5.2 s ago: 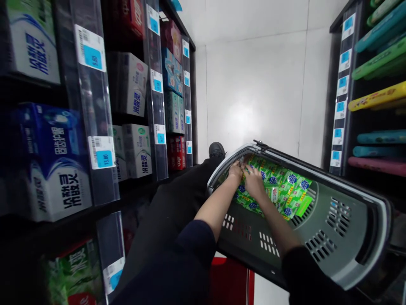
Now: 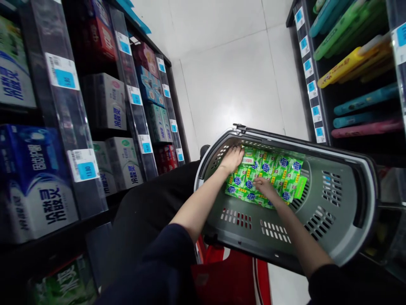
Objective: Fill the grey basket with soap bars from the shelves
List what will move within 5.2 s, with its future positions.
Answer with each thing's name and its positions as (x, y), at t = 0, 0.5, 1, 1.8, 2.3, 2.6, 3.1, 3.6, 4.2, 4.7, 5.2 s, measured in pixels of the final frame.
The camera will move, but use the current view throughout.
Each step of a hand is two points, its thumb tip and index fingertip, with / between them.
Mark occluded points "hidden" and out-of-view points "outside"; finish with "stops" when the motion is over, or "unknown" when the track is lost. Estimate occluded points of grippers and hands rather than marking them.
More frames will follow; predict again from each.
green wrapped soap bar: (247, 158) (234, 157) (232, 156) (230, 155) (235, 162) (230, 160) (235, 154) (235, 151) (233, 153) (230, 158) (228, 163)
left hand: (236, 163)/(244, 149) (236, 159)/(228, 163) unknown
right hand: (252, 182)/(252, 181) (257, 182)/(256, 183) (250, 186)/(249, 186) (247, 191)/(245, 190) (230, 167)/(234, 152) (226, 165)/(230, 150) (229, 157)/(234, 146) (230, 151)/(235, 148) (239, 176)/(239, 175) (226, 195)/(221, 190) (227, 199)/(221, 196)

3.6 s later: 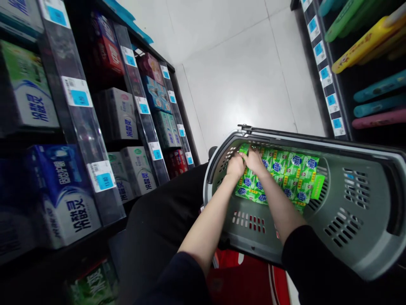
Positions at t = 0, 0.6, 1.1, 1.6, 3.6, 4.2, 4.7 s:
green wrapped soap bar: (243, 152) (241, 154) (239, 159) (237, 164) (253, 153) (285, 189) (286, 191)
right hand: (238, 152)/(244, 148) (249, 177)/(249, 176) (237, 196)/(232, 191) (238, 201)/(232, 197) (263, 170)/(263, 169) (285, 180)/(286, 177) (288, 184)/(290, 181)

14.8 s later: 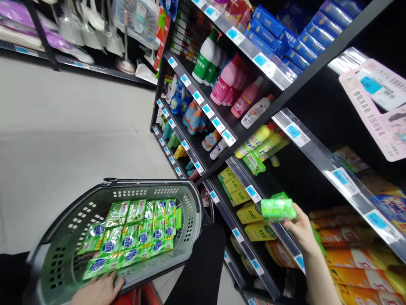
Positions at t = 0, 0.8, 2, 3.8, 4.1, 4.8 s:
grey shopping basket: (121, 239) (123, 244) (153, 238) hidden hidden (124, 245)
green wrapped soap bar: (277, 208) (265, 270) (155, 216) (154, 209) stops
green wrapped soap bar: hidden (287, 215) hidden (286, 210) (286, 207) (297, 281)
left hand: (101, 288)/(119, 282) (104, 289)/(118, 284) (125, 295)/(119, 293) unknown
right hand: (281, 221)/(279, 204) (256, 257)/(239, 259) (151, 213)/(157, 212) (288, 214)/(293, 207) (285, 214)/(290, 210) (283, 257)/(273, 245)

